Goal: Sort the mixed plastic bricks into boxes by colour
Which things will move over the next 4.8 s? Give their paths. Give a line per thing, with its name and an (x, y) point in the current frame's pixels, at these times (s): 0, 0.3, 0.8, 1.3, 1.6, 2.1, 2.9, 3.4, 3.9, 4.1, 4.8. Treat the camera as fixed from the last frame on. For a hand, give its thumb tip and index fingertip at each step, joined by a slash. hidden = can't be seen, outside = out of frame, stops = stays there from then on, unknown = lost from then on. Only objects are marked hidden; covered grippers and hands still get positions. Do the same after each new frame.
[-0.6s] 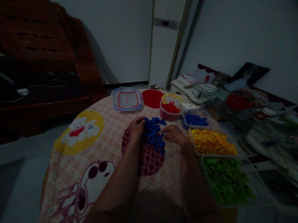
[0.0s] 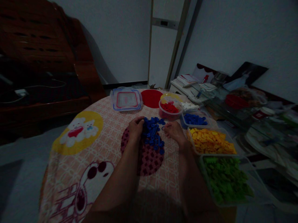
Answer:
blue plastic brick: (163, 128) (188, 115) hidden hidden hidden hidden hidden hidden hidden hidden hidden
blue plastic brick: hidden hidden hidden hidden hidden hidden hidden hidden (159, 131) (160, 131) (184, 115)
left hand: (144, 121)/(144, 117) (144, 121)/(144, 117) (146, 121)/(146, 117) (150, 123)/(152, 120) (146, 122)/(148, 120) stops
right hand: (163, 129)/(164, 131) (187, 117)/(190, 114) (177, 117)/(176, 117) (163, 127)/(161, 126) (161, 132)/(159, 131) (164, 128)/(162, 127) (186, 116)/(185, 115) (164, 128)/(161, 126) (160, 133)/(159, 134) (161, 134)/(160, 133) (183, 115)/(186, 117)

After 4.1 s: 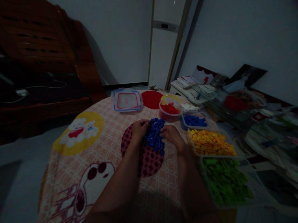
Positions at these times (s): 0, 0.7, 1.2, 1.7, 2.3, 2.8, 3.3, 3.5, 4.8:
blue plastic brick: (160, 132) (184, 117) hidden hidden hidden hidden hidden hidden hidden
blue plastic brick: hidden hidden hidden (157, 130) (165, 125) (187, 117) hidden hidden hidden
blue plastic brick: hidden hidden hidden hidden hidden hidden hidden (160, 129) (188, 119)
right hand: (162, 135)/(160, 134) (183, 117)/(186, 118) (178, 117)/(177, 119) (157, 132)/(157, 131) (166, 125)/(166, 126) (194, 119)/(199, 115) (162, 128)/(159, 125) (161, 131)/(158, 128) (192, 119)/(192, 117)

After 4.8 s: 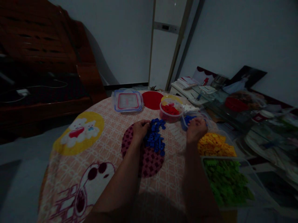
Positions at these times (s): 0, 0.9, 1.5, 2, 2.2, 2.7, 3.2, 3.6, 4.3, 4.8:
blue plastic brick: hidden hidden hidden hidden (157, 134) (161, 134) (188, 116) hidden hidden hidden
blue plastic brick: hidden hidden hidden hidden hidden hidden hidden hidden (159, 135) (188, 114)
right hand: (193, 120)/(193, 118) (164, 131)/(164, 129) (181, 120)/(180, 120) (170, 124)/(168, 124) (157, 137)/(158, 136) (162, 136)/(162, 136) (189, 119)/(190, 117) (171, 127)/(170, 127) (163, 137)/(163, 138) (189, 118)/(190, 117)

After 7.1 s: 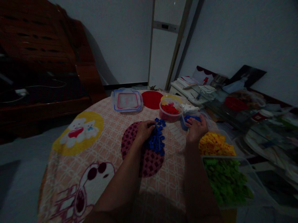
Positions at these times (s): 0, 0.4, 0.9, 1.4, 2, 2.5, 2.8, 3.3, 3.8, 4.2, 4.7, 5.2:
blue plastic brick: hidden (161, 128) (162, 127) (191, 116) hidden hidden hidden hidden hidden hidden hidden hidden
left hand: (154, 126)/(157, 123) (153, 126)/(157, 123) (153, 126)/(157, 123) (153, 126)/(157, 123) (153, 126)/(157, 124) (151, 125)/(156, 122) (152, 125)/(156, 122) (152, 125)/(155, 122) (156, 126)/(157, 117) (161, 130)/(162, 119) (161, 129)/(163, 122) (158, 128)/(161, 124)
right hand: (193, 118)/(198, 114) (165, 126)/(161, 122) (163, 130)/(160, 127) (189, 120)/(194, 115) (190, 122)/(191, 117) (168, 124)/(164, 121) (163, 130)/(159, 129) (179, 122)/(177, 120) (169, 124)/(165, 121) (165, 126)/(161, 122) (163, 128)/(158, 124) (168, 130)/(164, 126)

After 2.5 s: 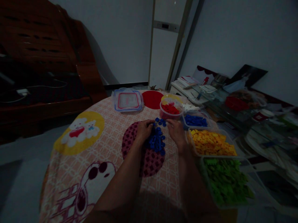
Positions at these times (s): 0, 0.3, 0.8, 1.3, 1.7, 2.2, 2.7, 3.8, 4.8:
left hand: (151, 125)/(156, 121) (153, 125)/(156, 122) (152, 125)/(156, 122) (156, 126)/(158, 117) (161, 129)/(162, 119) (161, 129)/(164, 121) (158, 128)/(162, 124) (153, 125)/(157, 120) (153, 124)/(157, 121)
right hand: (168, 124)/(164, 121) (164, 130)/(159, 129) (180, 122)/(178, 120) (169, 123)/(166, 121) (165, 126)/(162, 121) (164, 128)/(158, 124) (168, 130)/(164, 126) (164, 126)/(157, 120) (179, 121)/(178, 118)

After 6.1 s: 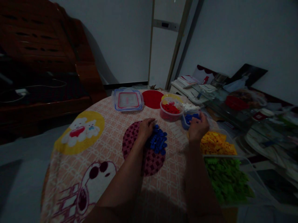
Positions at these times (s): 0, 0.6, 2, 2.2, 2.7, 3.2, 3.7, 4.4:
blue plastic brick: hidden hidden (161, 132) (166, 129) (189, 116) hidden hidden hidden

